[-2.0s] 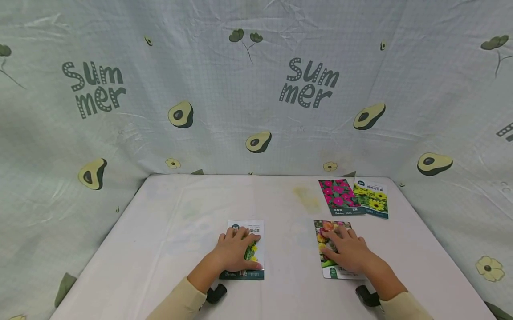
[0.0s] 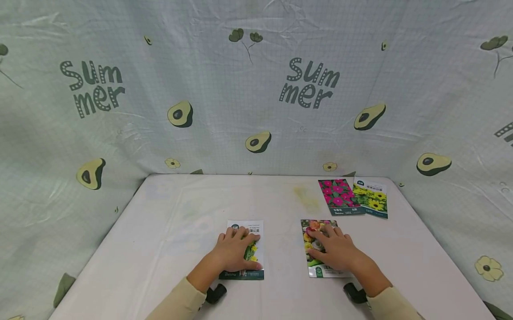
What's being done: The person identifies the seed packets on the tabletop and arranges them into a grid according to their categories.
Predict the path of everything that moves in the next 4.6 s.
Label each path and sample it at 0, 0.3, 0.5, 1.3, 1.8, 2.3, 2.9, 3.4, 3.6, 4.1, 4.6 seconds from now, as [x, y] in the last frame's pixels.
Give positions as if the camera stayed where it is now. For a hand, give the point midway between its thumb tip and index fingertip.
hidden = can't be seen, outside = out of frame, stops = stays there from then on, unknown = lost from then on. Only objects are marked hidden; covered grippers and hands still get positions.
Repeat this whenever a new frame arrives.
seed packet with multicolored flowers: [325, 248] [325, 248] [324, 248] [318, 249] [316, 250] [314, 250] [309, 249] [305, 250] [304, 250] [301, 250] [299, 250]
right hand: [304, 242] [303, 243] [302, 243] [297, 244] [296, 244] [293, 244] [287, 244] [284, 246] [283, 245] stops

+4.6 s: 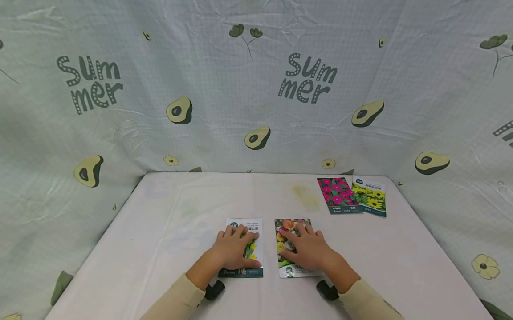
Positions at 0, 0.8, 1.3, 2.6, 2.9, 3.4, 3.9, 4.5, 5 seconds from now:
right hand: [277, 243] [276, 243] [276, 243] [275, 239] [278, 235] [286, 222] [312, 196] [326, 192] [328, 193]

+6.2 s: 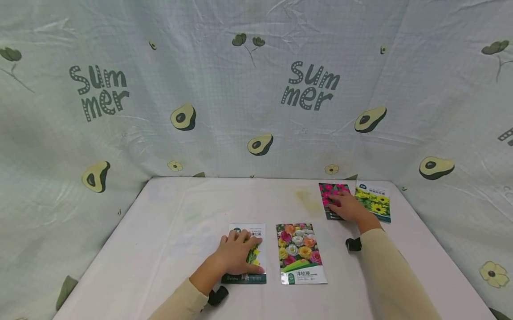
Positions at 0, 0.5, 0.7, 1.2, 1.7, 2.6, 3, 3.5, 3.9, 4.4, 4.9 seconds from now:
seed packet with magenta flowers: [339, 202] [337, 205] [336, 204] [331, 204] [325, 202] [315, 202] [310, 201] [302, 201] [298, 202] [293, 201] [288, 200]
right hand: [325, 202] [322, 203] [321, 203] [317, 203] [311, 201] [302, 201] [297, 200] [290, 201] [285, 202] [280, 202] unknown

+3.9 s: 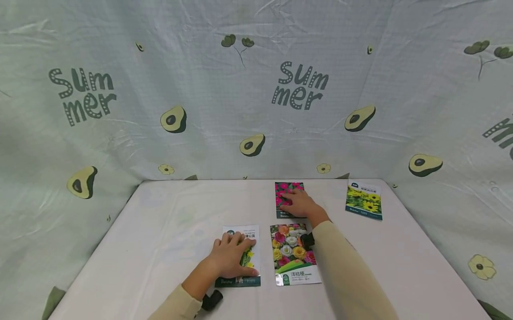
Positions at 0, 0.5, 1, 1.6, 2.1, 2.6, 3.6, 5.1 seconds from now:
seed packet with magenta flowers: [291, 200] [286, 200] [281, 199] [274, 199] [271, 199] [268, 200] [262, 201] [251, 200]

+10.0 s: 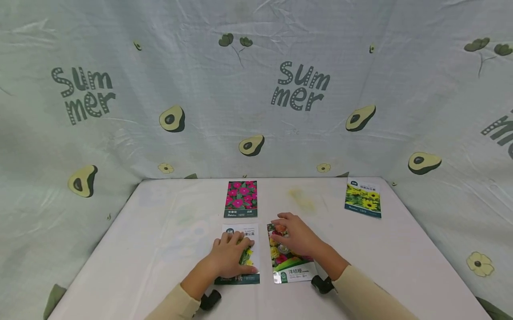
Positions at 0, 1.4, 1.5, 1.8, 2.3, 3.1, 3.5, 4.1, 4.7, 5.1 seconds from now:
right hand: [268, 230] [272, 251] [272, 251] [273, 251] stops

